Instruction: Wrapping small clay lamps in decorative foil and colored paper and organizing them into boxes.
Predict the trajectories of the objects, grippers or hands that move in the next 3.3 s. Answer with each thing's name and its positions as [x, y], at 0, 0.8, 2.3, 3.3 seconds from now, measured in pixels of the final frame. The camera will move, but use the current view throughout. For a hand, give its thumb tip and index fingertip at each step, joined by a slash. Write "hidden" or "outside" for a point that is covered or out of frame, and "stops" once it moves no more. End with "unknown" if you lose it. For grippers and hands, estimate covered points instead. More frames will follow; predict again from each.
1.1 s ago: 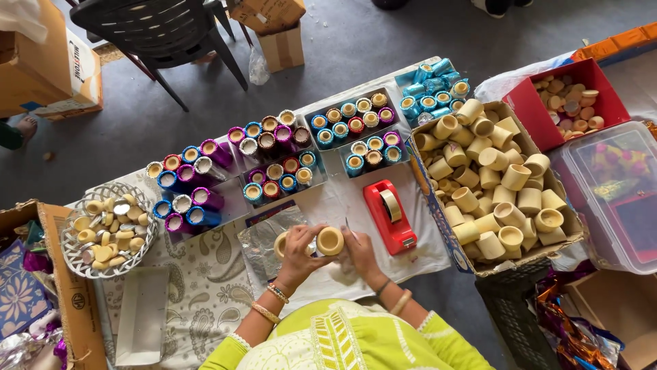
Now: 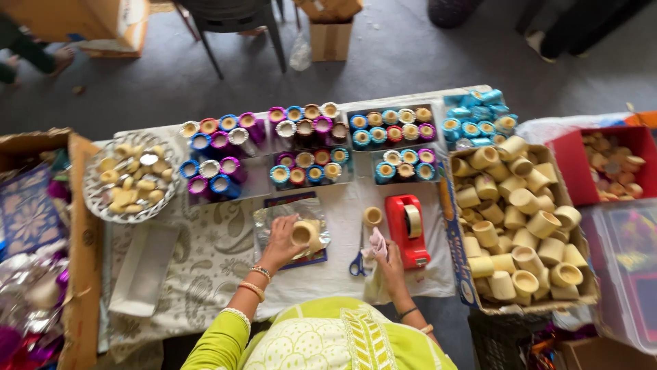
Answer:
wide beige clay lamp: [305, 234] hidden [244, 237] [246, 228]
pale pink cloth: [377, 246] [306, 234] [360, 216] [361, 207]
silver foil sheet: [288, 228] [288, 228] [288, 228] [270, 209]
left hand: [306, 246]/[298, 215] [305, 249]/[303, 225] [239, 250]/[229, 227] [74, 289]/[45, 292]
right hand: [375, 253]/[380, 241] [302, 249]/[297, 240] [335, 232]/[340, 216] [290, 214]/[293, 202]

